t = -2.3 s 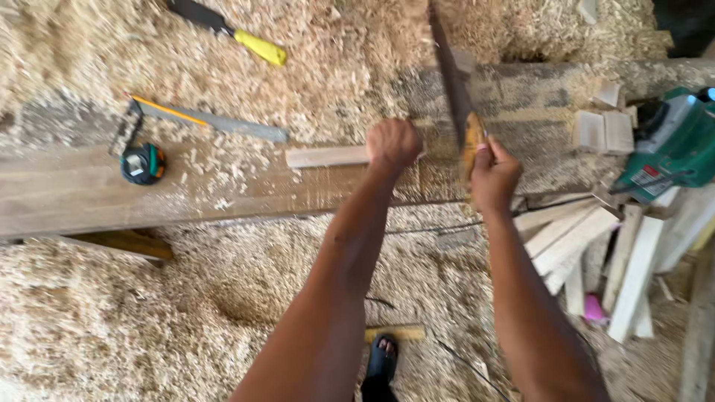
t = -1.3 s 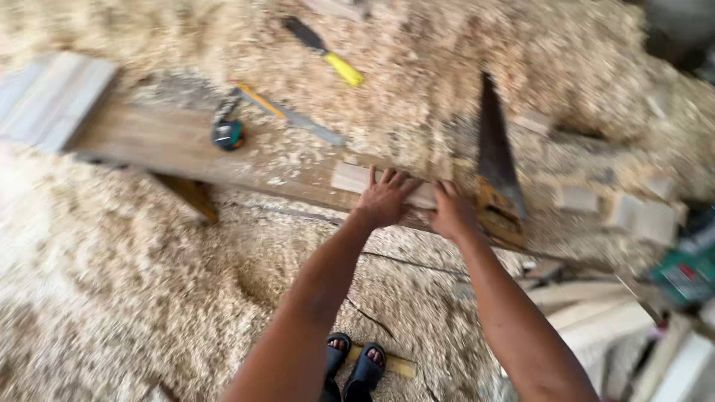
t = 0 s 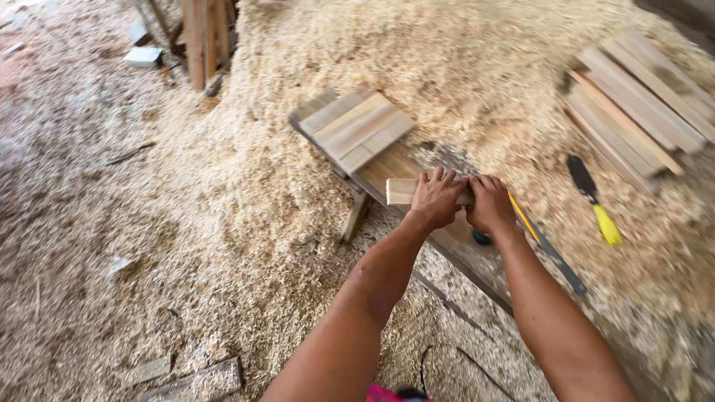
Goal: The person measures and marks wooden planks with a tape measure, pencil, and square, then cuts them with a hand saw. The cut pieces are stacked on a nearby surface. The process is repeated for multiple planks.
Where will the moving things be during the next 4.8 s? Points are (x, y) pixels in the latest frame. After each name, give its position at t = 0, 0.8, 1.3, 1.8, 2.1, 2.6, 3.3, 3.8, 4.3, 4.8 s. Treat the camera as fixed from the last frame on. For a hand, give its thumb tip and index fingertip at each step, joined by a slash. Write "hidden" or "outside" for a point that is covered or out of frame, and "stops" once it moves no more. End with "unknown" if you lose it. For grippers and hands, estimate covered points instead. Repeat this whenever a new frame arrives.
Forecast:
short wooden plank: (436, 192) (339, 131) (332, 122) (333, 119) (337, 117) (339, 116) (346, 107) (352, 96) stops
left hand: (459, 212)/(466, 179) (359, 138)/(349, 110) (354, 127)/(339, 104) (317, 138)/(295, 152) (317, 135)/(307, 149) (318, 135)/(308, 147) (327, 129)/(300, 126) (443, 111)/(433, 87) (592, 119)/(597, 91) (639, 114)/(651, 90)
right hand: (468, 204)/(468, 177) (362, 137)/(352, 117) (355, 134)/(347, 113) (357, 123)/(349, 99) (363, 111)/(366, 99) (363, 110)/(369, 106) (373, 99)/(374, 89) (455, 104)/(469, 92) (594, 117)/(615, 107) (653, 121)/(673, 105)

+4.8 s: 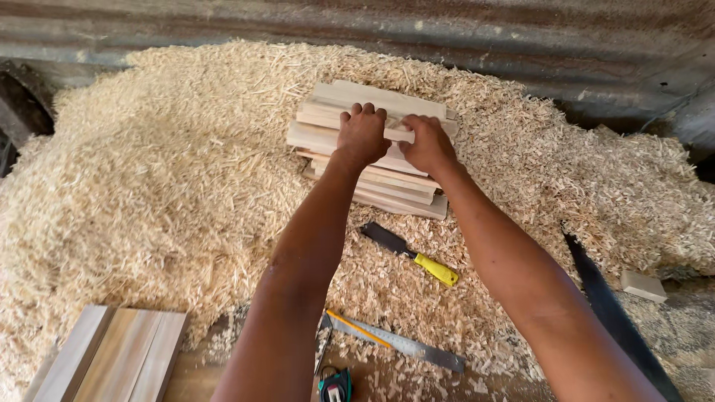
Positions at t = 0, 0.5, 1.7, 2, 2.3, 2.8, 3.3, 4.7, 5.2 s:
pale wooden plank with a knot: (374, 126) (373, 124) (446, 229) (464, 277) (500, 307) (488, 384) (495, 394) outside outside
teal and black tape measure: (334, 385) (334, 385) (334, 385) (334, 385) (334, 385) (334, 385) (334, 385) hidden (353, 378)
left hand: (387, 147)/(380, 122) (398, 147)/(392, 110) (469, 227)/(445, 218) (487, 278)/(467, 267) (502, 300)/(481, 294) (531, 395)/(513, 354) outside/(507, 363) (356, 357)/(339, 324) (348, 343)/(334, 328)
right hand: (401, 146)/(405, 123) (404, 148)/(411, 116) (469, 225)/(487, 196) (464, 277)/(485, 245) (508, 328)/(503, 292) (512, 387)/(514, 349) (514, 394)/(512, 362) (364, 376)/(366, 343) (342, 377)/(351, 341)

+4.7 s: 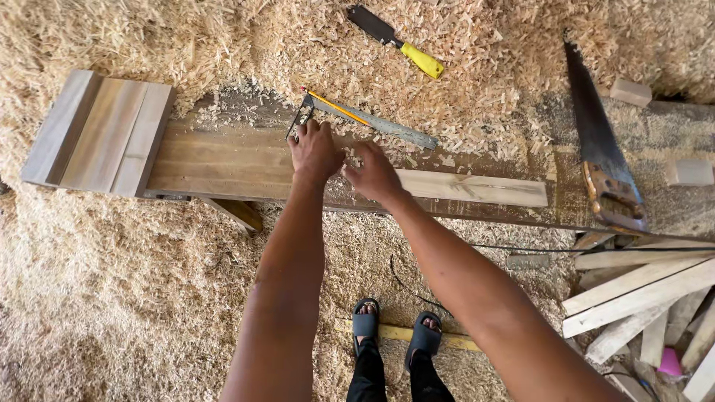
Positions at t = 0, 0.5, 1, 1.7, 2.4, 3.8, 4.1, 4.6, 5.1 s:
teal and black tape measure: hidden (334, 158) (376, 164) (458, 181) (562, 188) (585, 190) stops
left hand: (340, 158)/(326, 130) (334, 145)/(321, 136) (377, 146)/(370, 157) (378, 160)/(373, 165) (369, 167)/(365, 168) (480, 202)/(456, 177) (435, 183)/(415, 163) (317, 134)/(304, 125) (311, 141)/(299, 126)
right hand: (347, 170)/(351, 145) (326, 168)/(336, 137) (364, 167)/(364, 154) (447, 189)/(448, 162) (539, 194)/(537, 172) (497, 189)/(500, 173) (449, 169)/(450, 158) (366, 129)/(366, 118) (379, 133)/(375, 128)

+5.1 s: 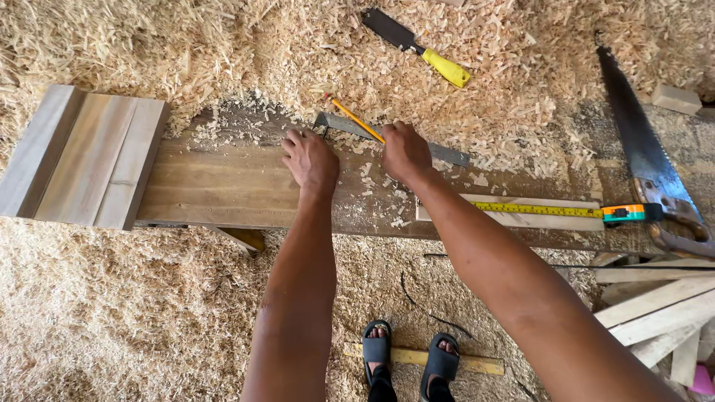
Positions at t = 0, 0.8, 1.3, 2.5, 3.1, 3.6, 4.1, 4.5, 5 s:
teal and black tape measure: (631, 213) (631, 213) (631, 213) (631, 213) (631, 213) (631, 213) (590, 193) (596, 199) (580, 188)
yellow pencil: (360, 122) (648, 152) (627, 164) (605, 167) (602, 167) (586, 163) (597, 197) (608, 205) (597, 215)
metal try square: (389, 137) (520, 154) (534, 163) stops
left hand: (318, 156)/(304, 140) (449, 171)/(432, 147) (462, 178)/(450, 157) (525, 206)/(511, 198) (525, 205)/(512, 197) (522, 206)/(512, 198) (524, 203)/(512, 196) (503, 208)/(492, 195) (465, 200)/(459, 188)
right hand: (392, 147)/(388, 140) (559, 181)/(566, 180) (541, 193)/(549, 192) (537, 197)/(540, 195) (537, 197)/(539, 195) (532, 200)/(535, 194) (586, 177)/(598, 165) (581, 201)/(589, 174) (561, 202)/(577, 174)

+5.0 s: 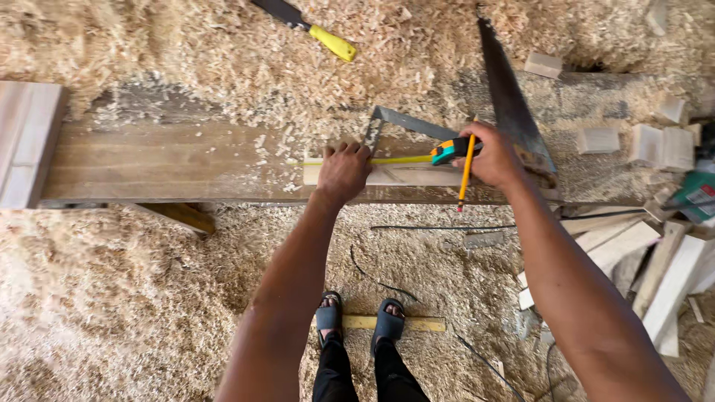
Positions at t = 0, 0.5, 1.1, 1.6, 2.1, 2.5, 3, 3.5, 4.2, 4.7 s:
teal and black tape measure: (455, 150) (338, 123) (308, 128) stops
yellow pencil: (466, 172) (347, 146) (426, 148) (451, 161) (420, 214) (415, 227) (420, 220) (473, 188) (457, 194) (476, 195)
metal try square: (430, 130) (430, 130) (430, 130) (429, 128) (421, 175) (423, 204) (425, 216) stops
left hand: (371, 168)/(366, 158) (333, 130)/(332, 118) (372, 138)/(369, 124) (369, 138)/(366, 121) (387, 147)/(379, 132) (415, 166)/(405, 138) (417, 174)/(410, 146) stops
right hand: (453, 165)/(463, 138) (338, 137)/(347, 113) (436, 138)/(440, 119) (448, 154)/(453, 135) (424, 200)/(432, 190) (412, 218)/(429, 199) (418, 207)/(434, 193) (443, 171)/(439, 168) (432, 177)/(432, 166) (444, 179)/(444, 171)

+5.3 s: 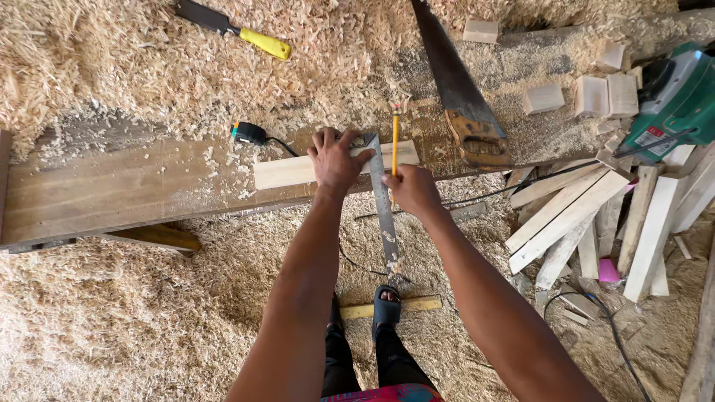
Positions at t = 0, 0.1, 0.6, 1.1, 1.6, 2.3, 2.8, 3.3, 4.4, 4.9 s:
hand saw with wooden handle: (458, 89) (458, 89) (458, 89) (458, 89) (458, 89) (458, 89) (458, 89) (456, 86) (423, 149) (431, 178)
pale wooden plank with a knot: (336, 165) (336, 165) (336, 165) (336, 165) (336, 165) (336, 165) (343, 164) (347, 163) (364, 155) (362, 153)
yellow pencil: (395, 145) (388, 148) (378, 159) (257, 93) (172, 120) (159, 127) stops
metal try square: (383, 204) (384, 205) (386, 190) (294, 110) (220, 115) (195, 123) stops
left hand: (372, 156)/(360, 136) (368, 151)/(360, 136) (367, 144)/(364, 129) (250, 113)/(240, 102) (181, 151)/(165, 146) (213, 135)/(184, 120) (371, 166)/(362, 134) (388, 173)/(381, 142) (410, 127)/(398, 137) (410, 126)/(397, 131)
right hand: (383, 178)/(393, 183) (378, 182)/(389, 189) (381, 186)/(393, 183) (304, 109)/(305, 96) (224, 122)/(220, 114) (225, 113)/(219, 96) (437, 137)/(441, 119) (453, 152)/(467, 128) (442, 207)/(448, 186) (459, 247)/(464, 223)

